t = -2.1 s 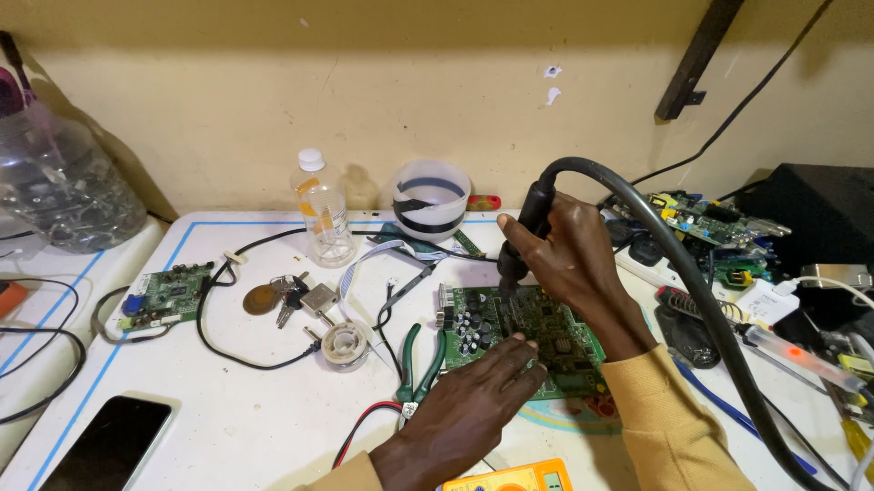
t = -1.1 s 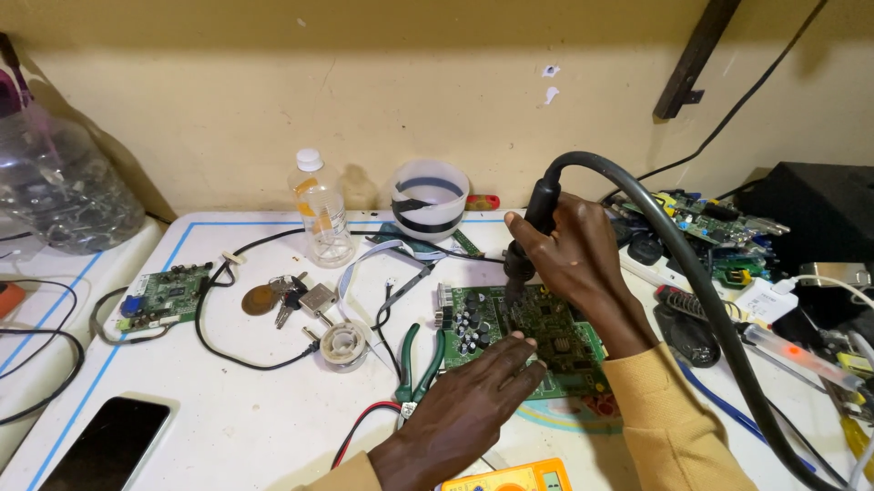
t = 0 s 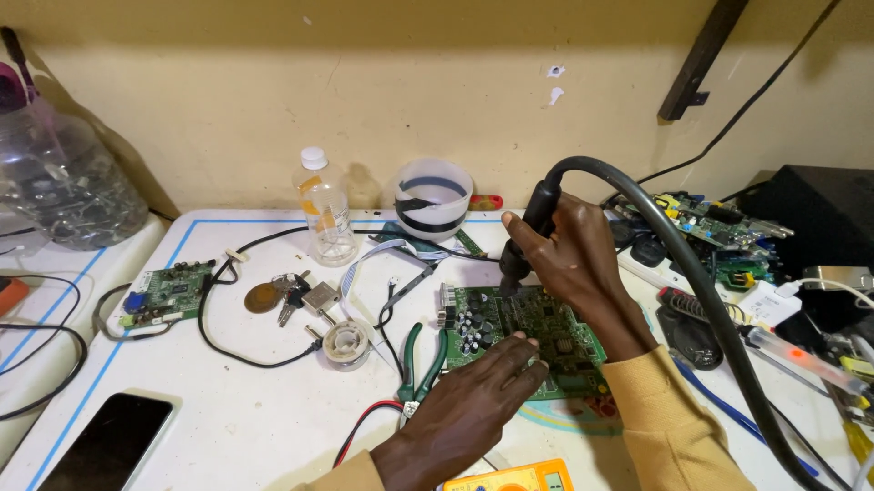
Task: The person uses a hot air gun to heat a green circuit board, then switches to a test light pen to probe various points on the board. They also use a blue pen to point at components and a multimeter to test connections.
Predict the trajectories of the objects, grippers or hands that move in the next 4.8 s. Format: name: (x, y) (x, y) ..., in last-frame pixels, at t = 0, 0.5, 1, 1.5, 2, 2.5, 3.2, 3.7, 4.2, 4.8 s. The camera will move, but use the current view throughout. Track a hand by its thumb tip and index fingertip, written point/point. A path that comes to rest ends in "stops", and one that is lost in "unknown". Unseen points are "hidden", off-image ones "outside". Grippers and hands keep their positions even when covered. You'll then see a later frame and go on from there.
left hand: (486, 400)/(544, 368) (487, 395)/(543, 364) (486, 395)/(543, 362) (484, 390)/(538, 355) (482, 393)/(540, 357) (501, 389)/(542, 359) (524, 407)/(556, 377) stops

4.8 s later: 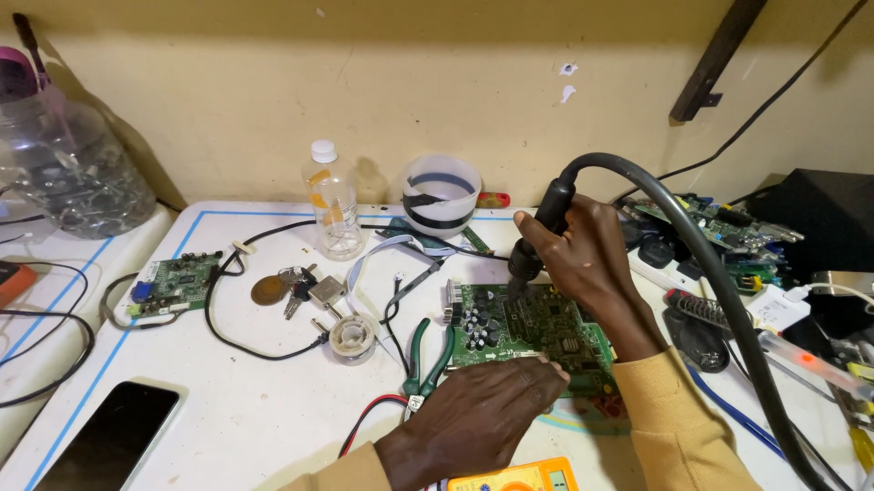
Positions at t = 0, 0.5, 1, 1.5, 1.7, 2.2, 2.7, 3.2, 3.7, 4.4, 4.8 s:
black hot air gun: (541, 229) (540, 229) (547, 227) (543, 229) (544, 228) (541, 230) (542, 230) (540, 228) (543, 228) (546, 230) (663, 213)
left hand: (530, 404)/(566, 379) (531, 403)/(567, 378) (529, 403)/(568, 376) (535, 406)/(569, 380) (542, 412)/(566, 385) (545, 414)/(569, 388) (547, 417)/(569, 385) (546, 420)/(570, 393) (546, 418)/(570, 392) (549, 422)/(570, 391) (548, 427)/(565, 402)
right hand: (519, 214)/(557, 242) (518, 217)/(549, 241) (526, 216)/(560, 238) (520, 216)/(549, 240) (523, 216)/(556, 241) (519, 216)/(554, 239) (520, 219)/(553, 242) (520, 216)/(549, 237) (522, 214)/(547, 238) (523, 218)/(559, 244) (660, 192)/(691, 193)

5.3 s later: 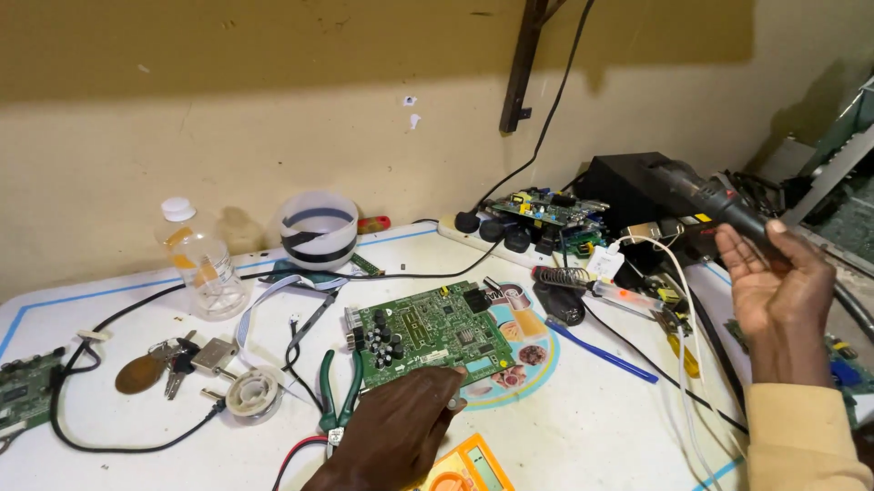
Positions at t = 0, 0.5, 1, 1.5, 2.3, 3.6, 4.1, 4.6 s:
black hot air gun: (724, 207) (663, 235) (647, 228) stops
left hand: (443, 417)/(465, 375) (445, 409)/(463, 375) (448, 417)/(462, 374) (453, 405)/(458, 374) (456, 401)/(457, 371) (448, 395)/(445, 362) (449, 394)/(448, 359) (443, 400)/(441, 362)
right hand: (765, 236)/(777, 230) (698, 249)/(697, 249) (655, 268)/(657, 263) (713, 268)/(712, 259) (721, 260)/(733, 247) unknown

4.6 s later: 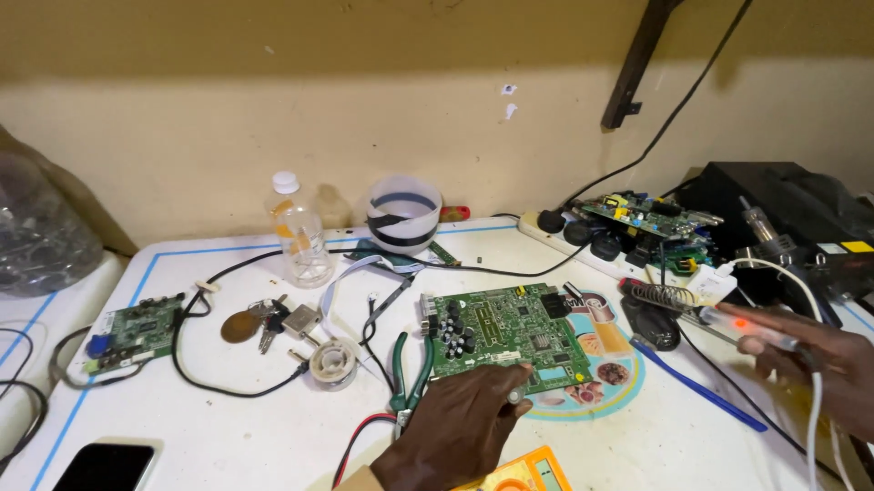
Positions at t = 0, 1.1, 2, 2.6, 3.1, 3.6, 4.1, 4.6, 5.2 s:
large green circuit board: (505, 342) (505, 342) (505, 342) (505, 342) (505, 342) (505, 342) (505, 342) (508, 348) (499, 317)
translucent soldering iron with red light: (743, 325) (586, 309) (579, 319) (578, 318) (578, 316) (582, 315) (585, 319) (621, 323) (607, 366)
left hand: (528, 407)/(529, 367) (412, 335)/(423, 305) (475, 304)/(469, 304) (458, 296)/(477, 293) (462, 300)/(482, 298) (451, 288)/(462, 290) (459, 277)/(443, 280) (463, 346)/(442, 306) (461, 313)/(432, 253)
right hand: (759, 339)/(727, 308) (561, 301)/(552, 279) (558, 310)/(551, 288) (558, 311)/(550, 291) (557, 310)/(550, 290) (561, 306)/(554, 288) (563, 310)/(557, 295) (593, 300)/(590, 300) (574, 342)/(588, 339)

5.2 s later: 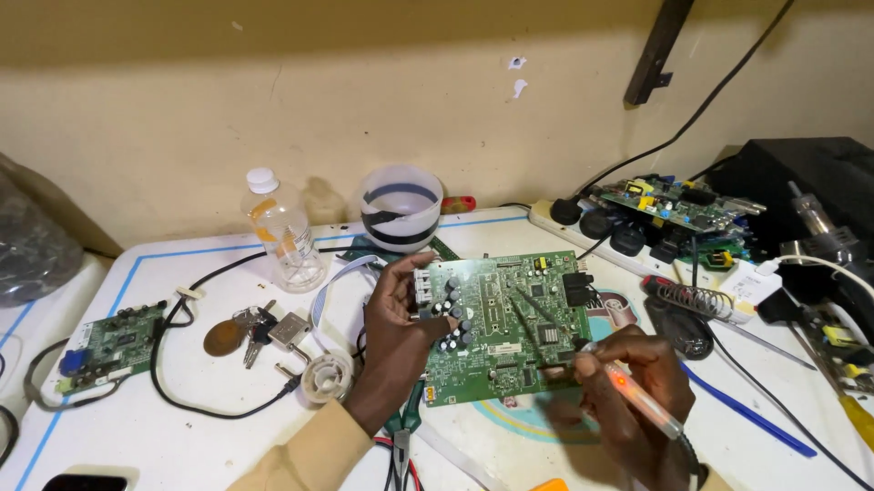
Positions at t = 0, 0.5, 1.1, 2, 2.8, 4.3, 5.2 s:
large green circuit board: (504, 326) (503, 307) stops
translucent soldering iron with red light: (628, 387) (621, 393) (609, 387) stops
right hand: (590, 359)/(605, 355) (582, 365)/(593, 352) stops

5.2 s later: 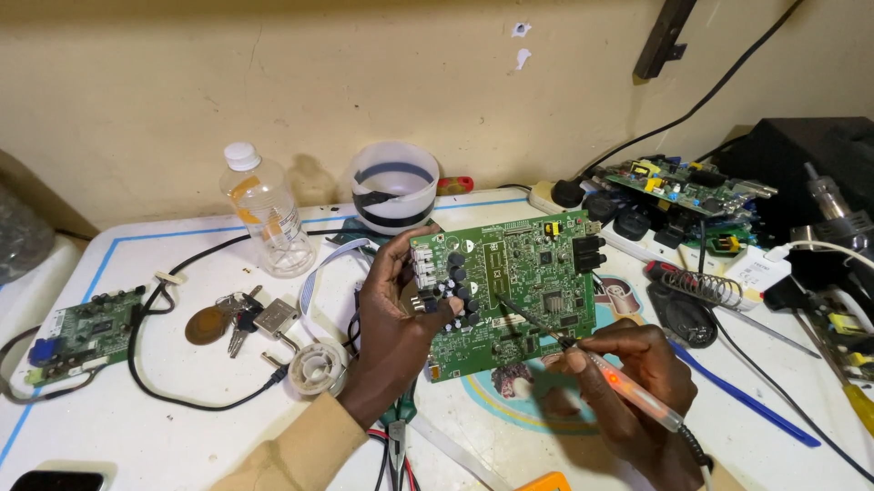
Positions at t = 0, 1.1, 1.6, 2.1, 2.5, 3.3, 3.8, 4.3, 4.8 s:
large green circuit board: (507, 295) (507, 294) (506, 295) (506, 295) (504, 297) (533, 366) (522, 372) (474, 273) (507, 260)
translucent soldering iron with red light: (619, 382) (621, 379) (618, 381) (619, 378) (625, 372) (691, 313) (665, 317) (635, 330) (659, 336)
left hand: (461, 306)/(434, 232) (461, 307)/(433, 232) (459, 306)/(433, 231) (461, 307)/(433, 232) (460, 304)/(426, 236) (499, 391)/(452, 329) (482, 416)/(434, 330) (448, 347)/(396, 290) (470, 371)/(410, 303)
right hand: (580, 356)/(591, 343) (582, 353)/(593, 342) (578, 353)/(590, 342) (576, 351)/(590, 342) (585, 348)/(598, 338) (656, 294)/(660, 292) (639, 301)/(642, 305) (609, 322)/(606, 326) (633, 324)/(626, 317)

